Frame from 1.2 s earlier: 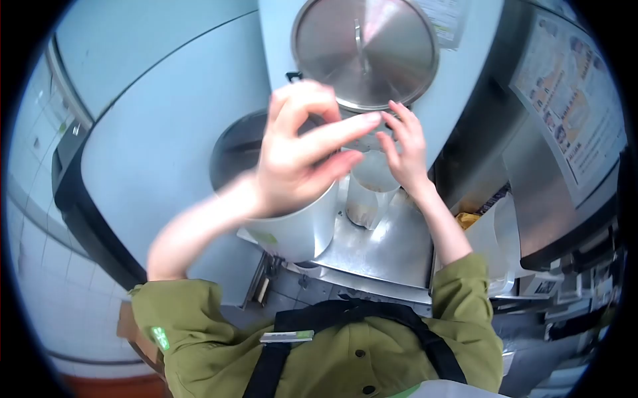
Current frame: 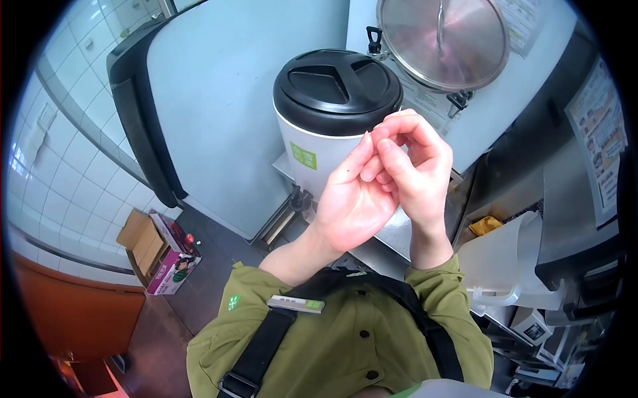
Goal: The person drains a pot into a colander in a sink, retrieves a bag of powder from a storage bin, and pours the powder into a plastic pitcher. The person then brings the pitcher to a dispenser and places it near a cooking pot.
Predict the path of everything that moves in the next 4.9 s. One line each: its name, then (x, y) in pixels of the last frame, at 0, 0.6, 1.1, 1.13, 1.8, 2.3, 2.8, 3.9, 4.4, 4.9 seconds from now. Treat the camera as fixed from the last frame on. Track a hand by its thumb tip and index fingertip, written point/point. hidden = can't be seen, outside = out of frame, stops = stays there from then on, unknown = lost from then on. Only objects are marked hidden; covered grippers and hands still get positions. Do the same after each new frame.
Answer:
translucent plastic pitcher with powder: hidden hidden hidden hidden hidden hidden hidden (426, 151) (438, 180) (438, 312)
left hand: (361, 135)/(390, 130) (362, 134)/(385, 128) (367, 144)/(388, 138) (367, 145)/(389, 139) (360, 134)/(390, 131) (368, 131)/(407, 126) (372, 121)/(374, 133) (408, 155)/(409, 170) (406, 165)/(401, 179) (430, 280)/(411, 293)
right hand: (383, 143)/(383, 136) (388, 139)/(382, 128) (395, 145)/(386, 133) (394, 145)/(387, 132) (388, 149)/(381, 135) (391, 139)/(385, 133) (385, 125)/(381, 118) (453, 100)/(454, 93) (479, 213)/(483, 203) (412, 385)/(412, 384)

